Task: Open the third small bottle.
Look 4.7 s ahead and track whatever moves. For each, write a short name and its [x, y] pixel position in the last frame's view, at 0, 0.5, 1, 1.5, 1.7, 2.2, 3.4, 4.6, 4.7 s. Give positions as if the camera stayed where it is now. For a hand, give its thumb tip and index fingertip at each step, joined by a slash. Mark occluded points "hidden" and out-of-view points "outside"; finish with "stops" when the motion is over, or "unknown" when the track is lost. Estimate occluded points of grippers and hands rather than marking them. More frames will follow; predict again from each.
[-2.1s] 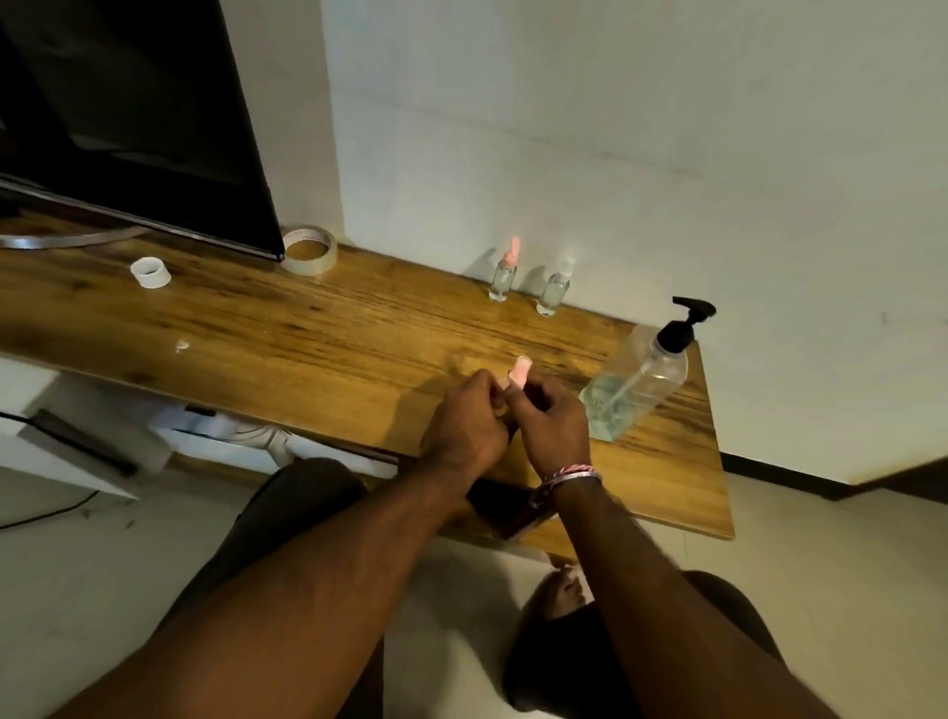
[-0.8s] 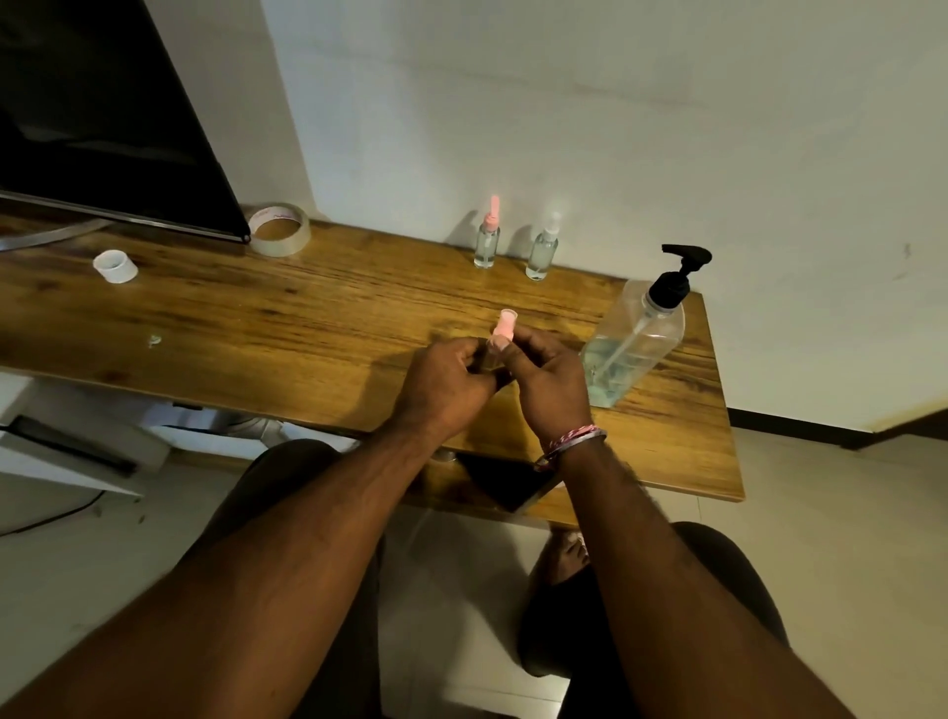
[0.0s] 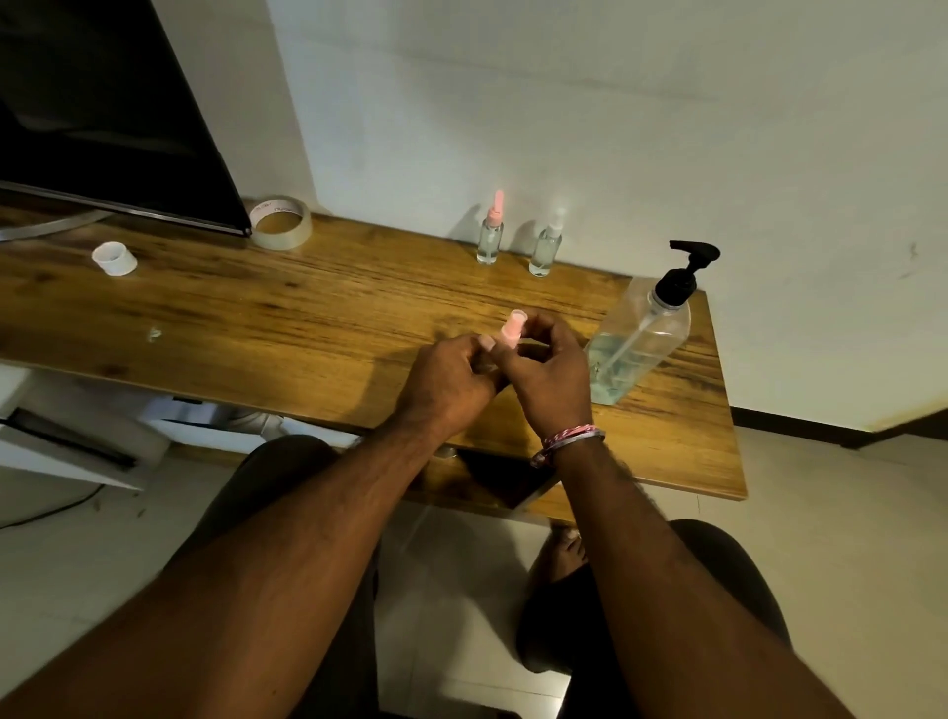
small clear bottle: [492, 360] [491, 361] [492, 363] [486, 362] [485, 363] [485, 359] [471, 342] stops
pink spray cap with tube: [512, 328] [513, 330] [515, 332] [519, 335] [517, 335] [518, 334] [565, 321] [498, 405] [497, 403]
left hand: [509, 366]/[505, 349] [514, 368]/[510, 354] [513, 366]/[510, 356] [504, 366]/[501, 341] [503, 366]/[500, 345] [504, 364]/[498, 337] [490, 348]/[473, 324] stops
right hand: [485, 340]/[514, 321] [493, 345]/[512, 321] [504, 347]/[513, 323] [500, 347]/[516, 321] [500, 348]/[515, 327] [502, 341]/[516, 319] [548, 325]/[564, 309] [493, 406]/[488, 394] [495, 403]/[489, 390]

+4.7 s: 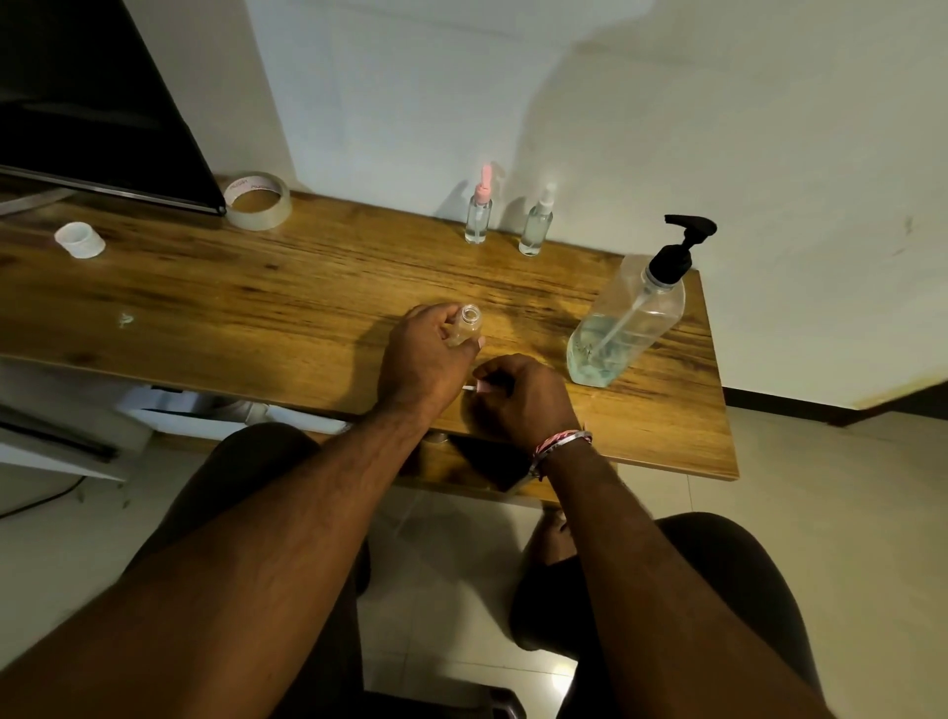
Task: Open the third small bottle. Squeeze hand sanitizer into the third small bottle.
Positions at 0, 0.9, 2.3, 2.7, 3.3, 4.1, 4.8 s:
small clear bottle: [464, 326] [478, 326] [649, 237] stops
pink spray cap with tube: [486, 387] [495, 393] [520, 389] stops
large sanitizer bottle with black pump: [628, 316] [628, 316] [660, 328] [652, 324] stops
left hand: [481, 335]/[465, 305] [493, 332]/[474, 304] [675, 254]/[656, 225] [661, 247]/[653, 225] [657, 250]/[648, 230] [662, 242]/[650, 226] [665, 240]/[652, 224]
right hand: [485, 386]/[478, 373] [501, 364]/[502, 345] [716, 192]/[650, 228] [715, 215]/[656, 233] [708, 217]/[646, 239] [709, 214]/[642, 244] [714, 213]/[638, 249]

